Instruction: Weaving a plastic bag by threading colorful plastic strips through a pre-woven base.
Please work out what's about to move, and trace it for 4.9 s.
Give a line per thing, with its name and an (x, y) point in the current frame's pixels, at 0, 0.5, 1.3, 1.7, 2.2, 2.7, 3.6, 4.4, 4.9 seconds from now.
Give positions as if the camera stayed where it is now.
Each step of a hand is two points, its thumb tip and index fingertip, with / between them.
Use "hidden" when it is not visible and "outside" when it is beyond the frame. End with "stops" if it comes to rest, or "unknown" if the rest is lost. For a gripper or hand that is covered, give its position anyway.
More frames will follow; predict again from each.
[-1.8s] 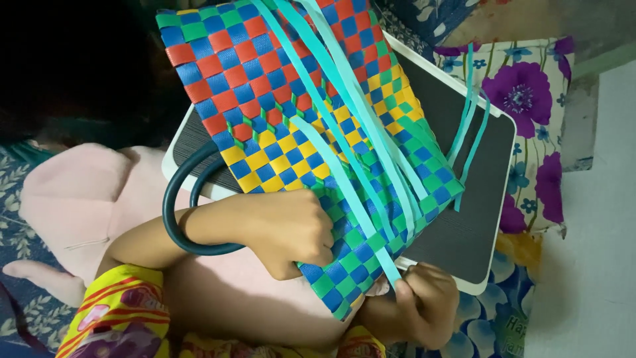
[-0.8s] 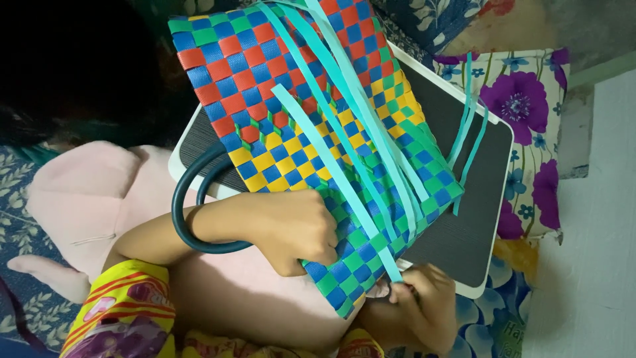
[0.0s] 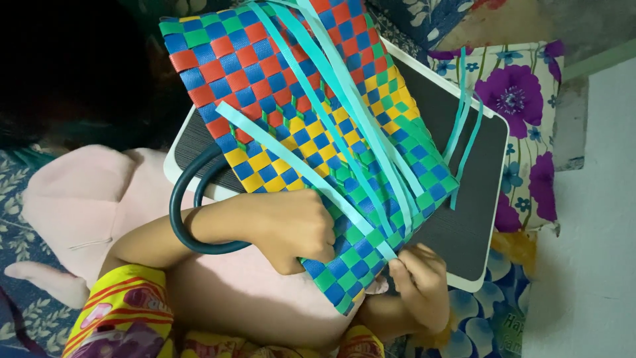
multicolored woven plastic bag: (312, 144) (313, 145) (314, 145) (310, 143) (314, 146) (313, 143) (308, 132) (307, 137) (309, 141)
light turquoise plastic strip: (310, 174) (335, 175) (339, 176) (330, 160) (333, 168) (330, 157) (279, 151) (324, 141) (318, 139)
left hand: (307, 259)/(307, 250) (311, 260)/(310, 251) (314, 264)/(314, 252) (310, 263)/(311, 252) (312, 265)/(313, 253) (309, 261)/(309, 251) (304, 253)/(296, 242) (313, 252)/(311, 245) (311, 251)/(308, 246)
right hand: (395, 257)/(403, 283) (394, 270)/(395, 292) (391, 264)/(407, 287) (386, 253)/(401, 280) (388, 258)/(404, 287) (390, 253)/(410, 285) (425, 222)/(417, 257) (406, 243)/(407, 270) (397, 273)/(406, 287)

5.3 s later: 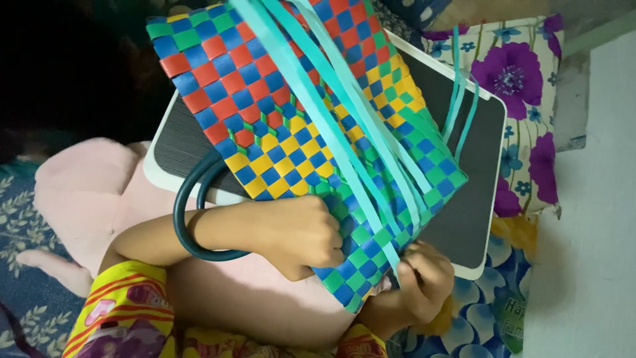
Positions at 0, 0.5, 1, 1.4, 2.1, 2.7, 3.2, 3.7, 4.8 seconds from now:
multicolored woven plastic bag: (311, 141) (318, 148) (316, 147) (315, 146) (314, 143) (315, 144) (314, 142) (312, 141) (306, 128)
light turquoise plastic strip: (328, 129) (326, 130) (296, 125) (300, 124) (313, 122) (324, 117) (326, 116) (319, 114) (317, 118)
left hand: (318, 261)/(317, 253) (329, 266)/(324, 257) (322, 264)/(321, 257) (324, 266)/(322, 258) (320, 263)/(321, 256) (325, 261)/(321, 255) (324, 260)/(322, 252) (320, 254)/(321, 252) (323, 244)/(319, 242)
right hand: (402, 259)/(420, 284) (406, 288)/(406, 300) (400, 261)/(407, 286) (397, 261)/(396, 286) (397, 260)/(402, 285) (396, 267)/(401, 292) (401, 269)/(408, 290) (395, 261)/(408, 286) (400, 257)/(396, 260)

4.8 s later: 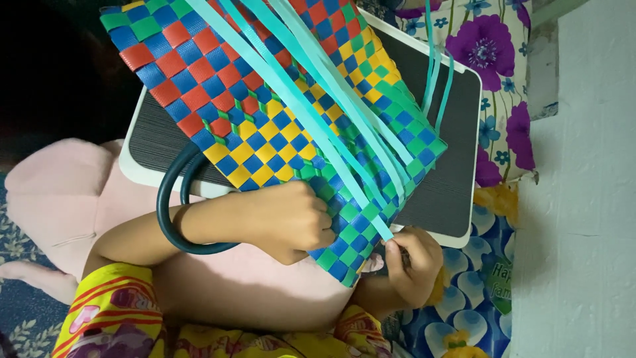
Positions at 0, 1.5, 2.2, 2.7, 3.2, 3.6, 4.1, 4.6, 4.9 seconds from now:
light turquoise plastic strip: (296, 107) (296, 114) (280, 124) (256, 120) (258, 115) (274, 113) (182, 222) (227, 145) (255, 156)
left hand: (315, 235)/(310, 234) (318, 237)/(308, 237) (319, 235)/(310, 238) (321, 236)/(312, 238) (326, 234)/(316, 236) (315, 242)/(318, 231) (332, 245)/(316, 245) (333, 239)/(317, 239) (337, 236)/(318, 239)
right hand: (392, 240)/(388, 244) (390, 240)/(379, 243) (398, 237)/(391, 230) (402, 236)/(390, 229) (403, 234)/(393, 228) (399, 236)/(390, 227) (404, 232)/(393, 226) (404, 229)/(393, 225) (399, 235)/(390, 225)

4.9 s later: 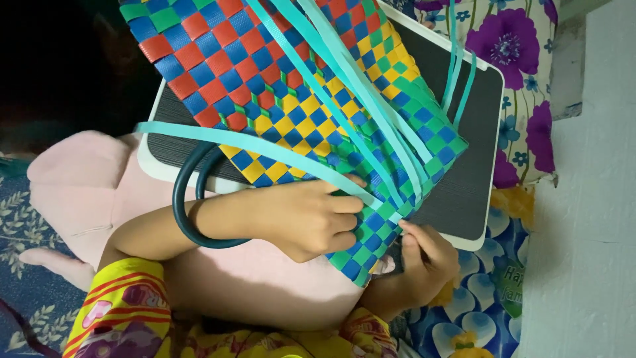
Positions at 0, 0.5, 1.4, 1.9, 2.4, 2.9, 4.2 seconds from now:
light turquoise plastic strip: (266, 149) (246, 126) stops
left hand: (348, 232)/(328, 234) (330, 229)/(326, 233) (324, 272)/(359, 241) (321, 237)/(360, 234) (322, 235)/(355, 235) (320, 238)/(356, 234) (333, 237)/(352, 238)
right hand: (410, 233)/(402, 223) (392, 238)/(387, 221) (375, 259)/(387, 218) (380, 261)/(392, 221) (377, 256)/(387, 216) (382, 243)/(383, 221) (466, 220)/(460, 217)

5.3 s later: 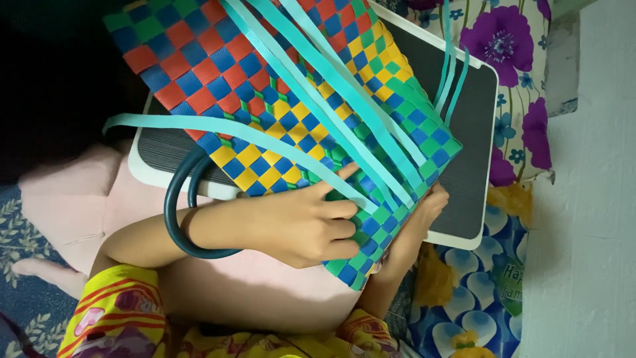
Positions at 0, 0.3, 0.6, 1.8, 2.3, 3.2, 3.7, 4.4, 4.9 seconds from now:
light turquoise plastic strip: (446, 87) (441, 79) (439, 90) (445, 127) (474, 136) (454, 108) (281, 200) (331, 204) (340, 204)
left hand: (338, 239)/(344, 245) (339, 241)/(345, 246) (342, 243)/(345, 246) (335, 238)/(332, 244) (344, 246)/(368, 256) (352, 247)/(393, 261) (334, 226)/(403, 243) (335, 231)/(399, 241) (340, 244)/(389, 206)
right hand: (395, 192)/(415, 192) (391, 194)/(408, 198) (397, 186)/(410, 193) (434, 230)/(439, 218) (425, 242)/(423, 239) (401, 261)/(407, 245) (409, 238)/(418, 241) (435, 239)/(435, 246) (432, 237)/(433, 235)

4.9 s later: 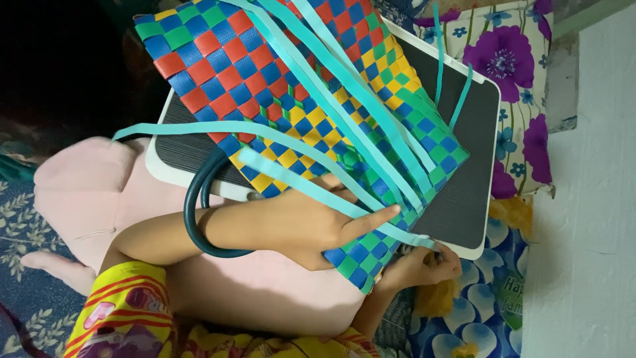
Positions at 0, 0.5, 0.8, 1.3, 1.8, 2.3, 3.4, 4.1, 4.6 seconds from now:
light turquoise plastic strip: (348, 208) (380, 228) (413, 247) (393, 223) (423, 238) (352, 211) (440, 210) (441, 193) (443, 188)
left hand: (346, 247)/(396, 211) (335, 248)/(387, 208) (347, 248)/(387, 206) (342, 249)/(381, 198) (335, 248)/(328, 231) (338, 251)/(348, 232) (347, 254)/(388, 220) stops
right hand: (434, 245)/(435, 243) (453, 231)/(467, 234) (472, 212)/(502, 215) (434, 139)/(489, 129) (305, 195)/(314, 176) (344, 214)/(359, 209) (454, 216)/(455, 261) (434, 193)/(443, 193) (458, 187)/(448, 216)

